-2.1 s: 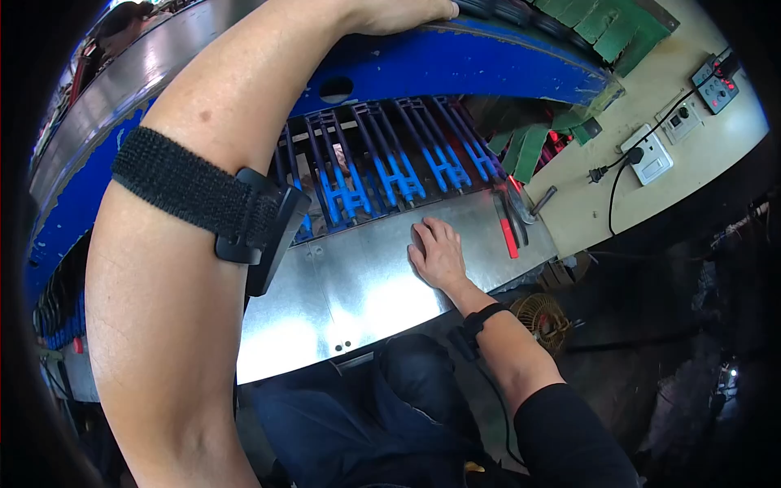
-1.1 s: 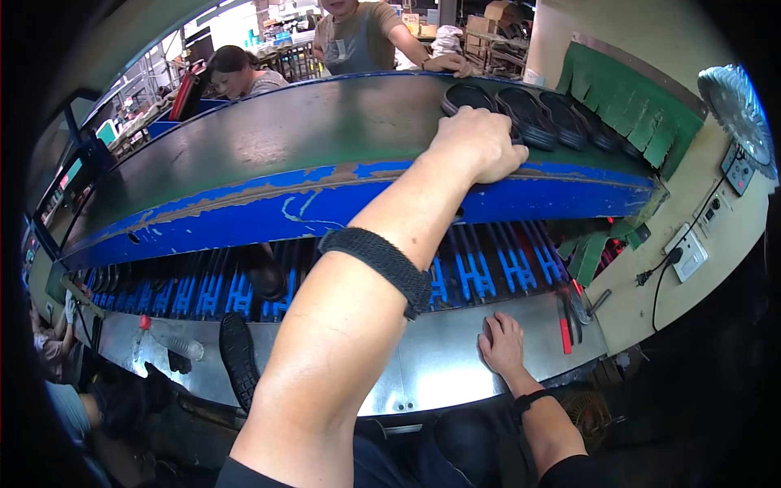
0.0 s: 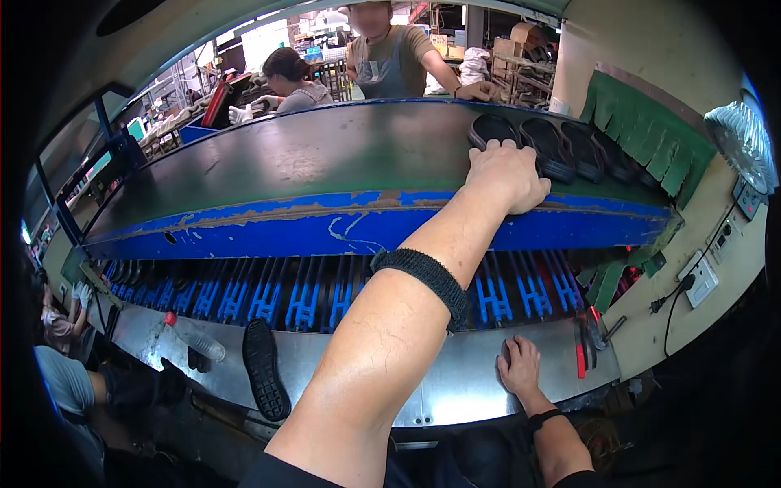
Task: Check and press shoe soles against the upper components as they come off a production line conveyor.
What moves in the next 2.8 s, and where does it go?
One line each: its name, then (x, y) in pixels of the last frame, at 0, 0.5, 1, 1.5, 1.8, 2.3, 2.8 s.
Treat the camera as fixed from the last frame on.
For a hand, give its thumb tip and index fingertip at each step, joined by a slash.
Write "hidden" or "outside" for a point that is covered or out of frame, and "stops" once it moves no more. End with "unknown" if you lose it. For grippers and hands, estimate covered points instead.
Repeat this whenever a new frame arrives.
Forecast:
left hand: (546, 184)/(522, 163) (543, 182)/(519, 159) (540, 185)/(515, 160) (536, 172)/(506, 157) (527, 177)/(500, 155) (520, 172)/(494, 147) (528, 181)/(507, 152)

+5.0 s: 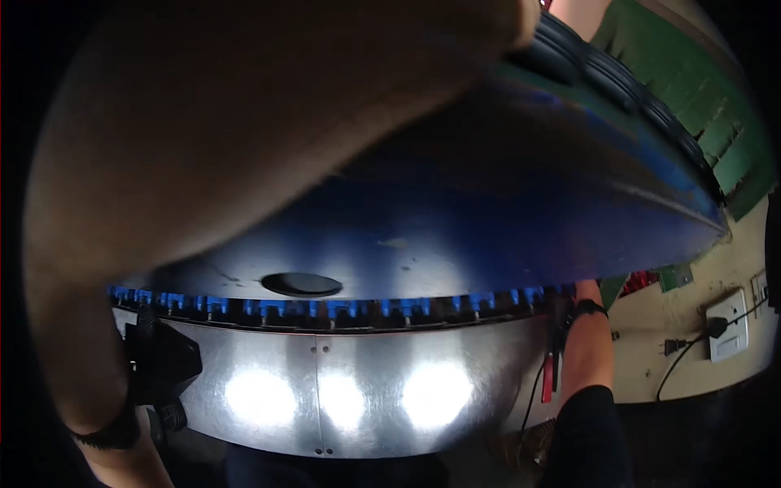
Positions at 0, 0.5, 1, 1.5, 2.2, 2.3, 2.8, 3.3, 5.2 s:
black rubber shoe sole: (616, 83) (616, 83) (616, 83) (658, 61) outside outside outside (635, 88) hidden
black rubber shoe sole: (559, 49) (559, 49) (559, 49) (559, 49) (559, 49) (559, 49) (559, 49) hidden outside
black shoe upper on green last: hidden hidden (469, 343) (421, 366) outside outside outside outside outside
left hand: (409, 96)/(349, 85) (573, 29)/outside (435, 38)/outside (630, 116)/(618, 72) outside (233, 472)/(212, 456) outside/(251, 484) unknown
right hand: (569, 279)/(581, 267) (542, 242)/(558, 234) (520, 374)/(500, 370) (437, 415)/(469, 394) outside outside outside (449, 481)/outside (413, 473)/outside

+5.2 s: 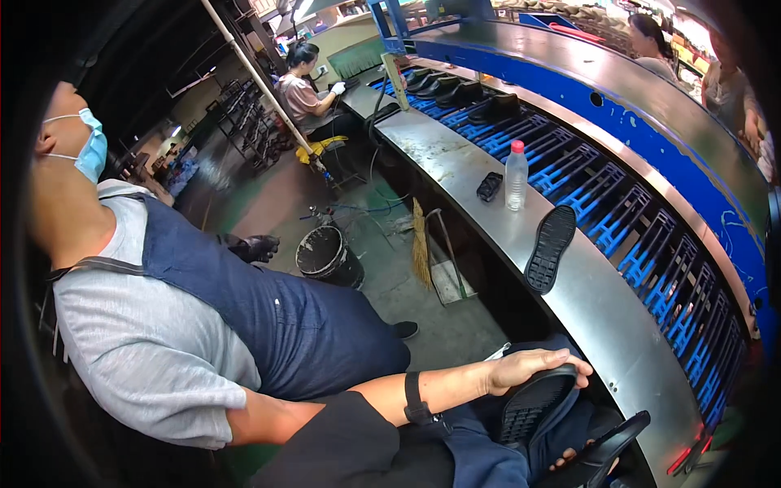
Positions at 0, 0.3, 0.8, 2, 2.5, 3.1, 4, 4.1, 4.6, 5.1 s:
black rubber shoe sole: (537, 403) (550, 392) (573, 428) (578, 445) (571, 444) (593, 446) (610, 450) (631, 451) (621, 431) (613, 451)
black shoe upper on green last: (604, 451) (593, 446) (536, 469) (537, 476) (558, 478) (582, 479) (594, 480) (616, 480) (597, 472) (595, 482)
left hand: (567, 349)/(589, 365) (559, 321)/(592, 350) (586, 408)/(597, 426) (584, 430)/(594, 440) (546, 481)/(605, 438) (562, 483)/(609, 425) (595, 463)/(648, 438) (596, 464)/(649, 438) (618, 445)/(646, 422) (590, 480)/(647, 432)
right hand: (621, 433)/(593, 423) (627, 448)/(596, 422) (561, 484)/(543, 452) (562, 486)/(543, 459) (568, 487)/(546, 456) (599, 487)/(577, 455) (607, 477)/(596, 444) unknown

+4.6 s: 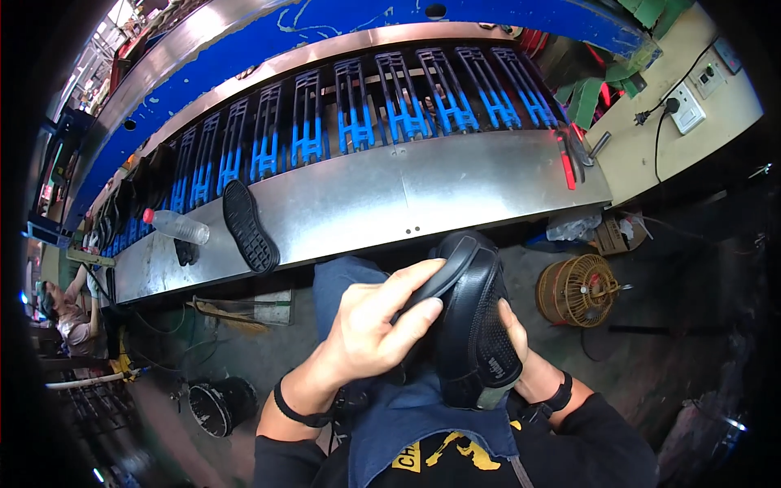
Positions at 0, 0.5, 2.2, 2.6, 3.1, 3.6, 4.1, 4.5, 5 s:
black rubber shoe sole: (442, 278) (461, 299) (362, 313) (401, 316) (412, 321) (425, 357) (417, 295) (409, 257) (404, 322)
black shoe upper on green last: (476, 327) (488, 333) (369, 374) (381, 345) (399, 263) (408, 288) (405, 257) (405, 245) (405, 292)
left hand: (440, 310)/(438, 260) (469, 353)/(450, 268) (365, 324)/(337, 264) (341, 278)/(387, 273) (350, 278)/(373, 264) (425, 413)/(428, 407) (410, 317)/(402, 291) (400, 271)/(394, 252) (405, 346)/(394, 276)
right hand: (500, 294)/(448, 293) (498, 295)/(449, 292) (382, 349)/(380, 299) (440, 376)/(405, 350) (402, 257)/(397, 240) (454, 397)/(461, 390) (428, 307)/(429, 277) (415, 269)/(424, 240) (428, 330)/(400, 302)

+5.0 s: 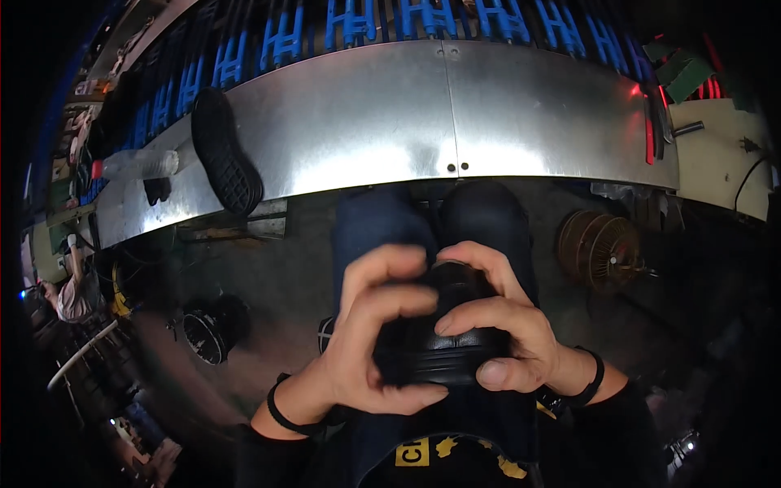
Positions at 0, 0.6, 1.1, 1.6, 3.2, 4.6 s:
black rubber shoe sole: (442, 364) (305, 334) (425, 274) (437, 203) (462, 144) hidden
black shoe upper on green last: (449, 311) outside (437, 423) (453, 294) (446, 111) outside
left hand: (438, 391)/(434, 282) (305, 424)/(285, 249) (438, 326)/(365, 229) (450, 238)/(418, 176) (408, 125)/(396, 112) (424, 85)/(406, 49)
right hand: (476, 381)/(439, 326) (606, 346)/(539, 199) (442, 337)/(436, 199) (454, 226)/(445, 168) (606, 140)/(574, 127) (625, 33)/(618, 34)

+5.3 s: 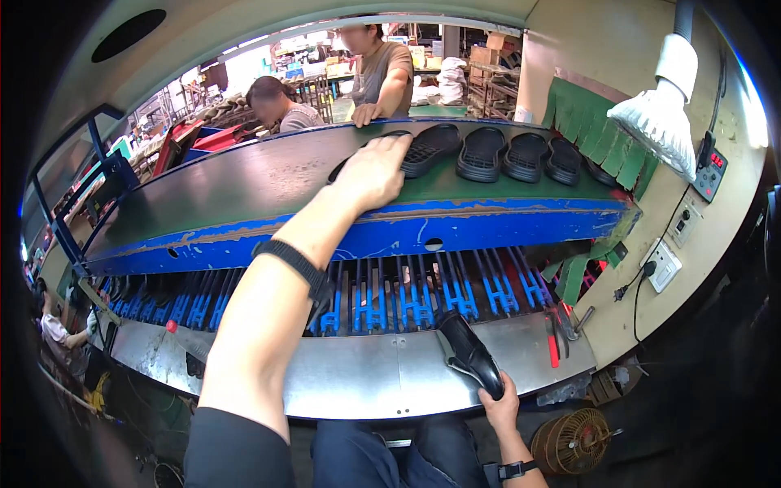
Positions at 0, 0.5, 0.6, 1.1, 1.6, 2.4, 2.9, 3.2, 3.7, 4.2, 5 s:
black rubber shoe sole: (430, 148) (425, 302) (405, 412) (375, 477) (361, 473) outside outside outside outside outside (428, 475)
black shoe upper on green last: (470, 354) (483, 354) (491, 378) outside (439, 484) outside outside outside outside outside outside
left hand: (399, 169)/(403, 153) (397, 405)/(401, 390) outside (377, 450)/(379, 425) (306, 441)/(340, 411) (321, 484)/(376, 476) outside outside outside outside/(368, 485) outside/(385, 471)
right hand: (481, 393)/(503, 373) (493, 367)/(508, 345) (493, 370)/(511, 344) (463, 473)/(441, 450) outside/(433, 481) outside outside outside outside outside (460, 477)/(417, 461)

